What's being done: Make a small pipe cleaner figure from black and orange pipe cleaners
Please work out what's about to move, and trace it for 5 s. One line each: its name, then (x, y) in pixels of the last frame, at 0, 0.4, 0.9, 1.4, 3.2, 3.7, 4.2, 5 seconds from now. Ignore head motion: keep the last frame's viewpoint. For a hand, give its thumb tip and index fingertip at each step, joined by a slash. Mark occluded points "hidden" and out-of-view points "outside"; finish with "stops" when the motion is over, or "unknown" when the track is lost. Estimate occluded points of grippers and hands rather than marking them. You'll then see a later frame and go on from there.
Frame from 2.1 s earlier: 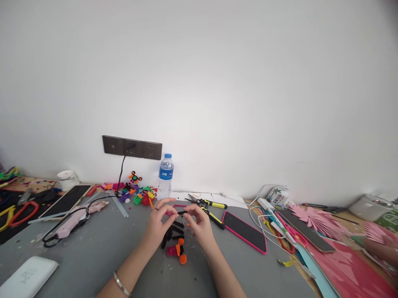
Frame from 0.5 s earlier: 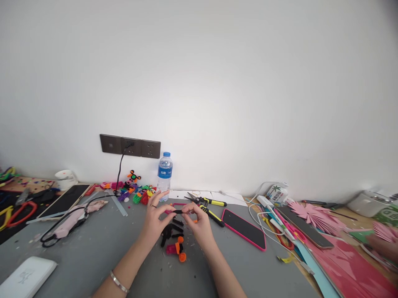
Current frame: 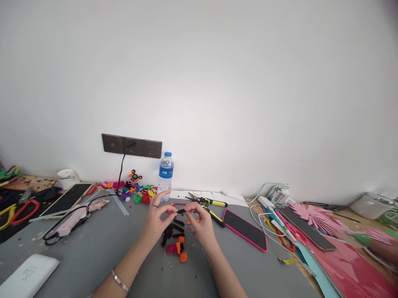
short black pipe cleaner piece: (181, 211) (182, 211) (179, 208) (178, 211) hidden (174, 200) (173, 204) (175, 204)
pink hot glue gun: (75, 218) (75, 218) (75, 218) (75, 218) (172, 184) (201, 216) (194, 220) (192, 221)
right hand: (186, 210)/(186, 212) (188, 211)/(187, 206) (198, 205)/(197, 199) (92, 229)/(78, 217) (172, 192)/(165, 190) (197, 224)/(189, 215) (188, 223)/(181, 227) (186, 224)/(182, 237)

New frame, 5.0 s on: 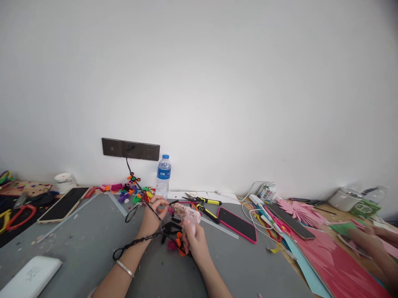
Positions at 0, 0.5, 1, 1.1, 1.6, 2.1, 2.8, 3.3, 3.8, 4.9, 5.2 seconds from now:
short black pipe cleaner piece: (173, 203) (174, 203) (173, 202) (173, 202) (173, 202) (173, 203) (174, 203) (175, 204) (174, 205) (170, 198) (167, 197)
pink hot glue gun: (190, 217) (191, 217) (191, 216) (191, 215) (193, 215) (194, 215) (196, 215) (198, 212) (110, 201) (90, 227) (90, 227)
left hand: (167, 205)/(169, 206) (166, 206)/(169, 206) (166, 206)/(169, 206) (166, 206)/(168, 206) (166, 206)/(169, 206) (166, 206)/(168, 206) (166, 206)/(168, 206) (168, 206)/(169, 207) (168, 204)/(169, 203) (164, 202)/(164, 202) (161, 200)/(162, 202)
right hand: (185, 219)/(181, 233) (186, 219)/(181, 230) (187, 219)/(182, 230) (187, 219)/(182, 229) (188, 219)/(183, 230) (188, 218)/(185, 230) (191, 217)/(185, 226) (193, 218)/(189, 229) (104, 225)/(114, 199) (148, 227)/(147, 228) (179, 213)/(179, 216)

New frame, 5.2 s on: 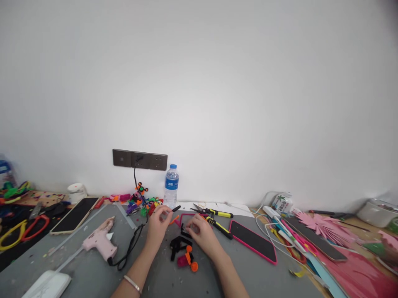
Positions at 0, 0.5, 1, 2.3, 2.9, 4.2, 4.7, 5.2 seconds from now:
short black pipe cleaner piece: (176, 209) (179, 211) (183, 219) (185, 224) (183, 221) stops
short black pipe cleaner piece: (186, 229) (190, 218) (197, 213) (188, 227) (184, 227) stops
left hand: (170, 212)/(171, 214) (173, 215)/(174, 217) (175, 220)/(178, 222) (181, 224)/(182, 227) (181, 220)/(182, 222) (179, 222)/(179, 225) stops
right hand: (189, 227)/(188, 230) (192, 220)/(193, 224) (198, 216)/(199, 216) (191, 223)/(191, 226) (188, 223)/(188, 227) stops

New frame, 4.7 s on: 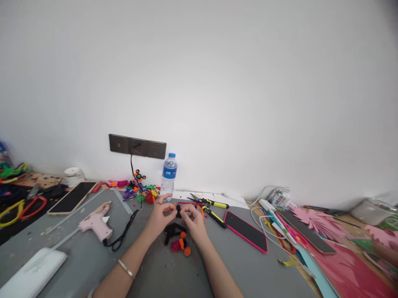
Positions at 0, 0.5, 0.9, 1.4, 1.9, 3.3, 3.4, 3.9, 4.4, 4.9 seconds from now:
right hand: (182, 211)/(181, 215) (182, 210)/(181, 214) (182, 211)/(181, 214) (182, 211)/(181, 215) (182, 212)/(182, 216) (182, 212)/(182, 216) (182, 212)/(182, 216) (182, 212)/(182, 216) (183, 210)/(182, 212) (189, 205)/(187, 210)

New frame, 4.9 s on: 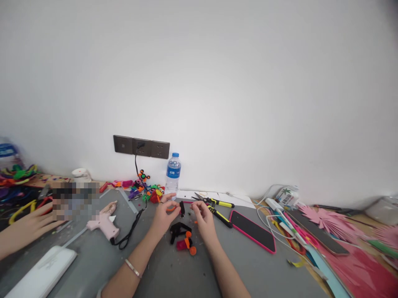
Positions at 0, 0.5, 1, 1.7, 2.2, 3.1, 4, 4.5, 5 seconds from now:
right hand: (194, 205)/(192, 209) (196, 204)/(193, 209) (190, 209)/(188, 207) (188, 211)/(184, 211) (188, 211)/(187, 214) stops

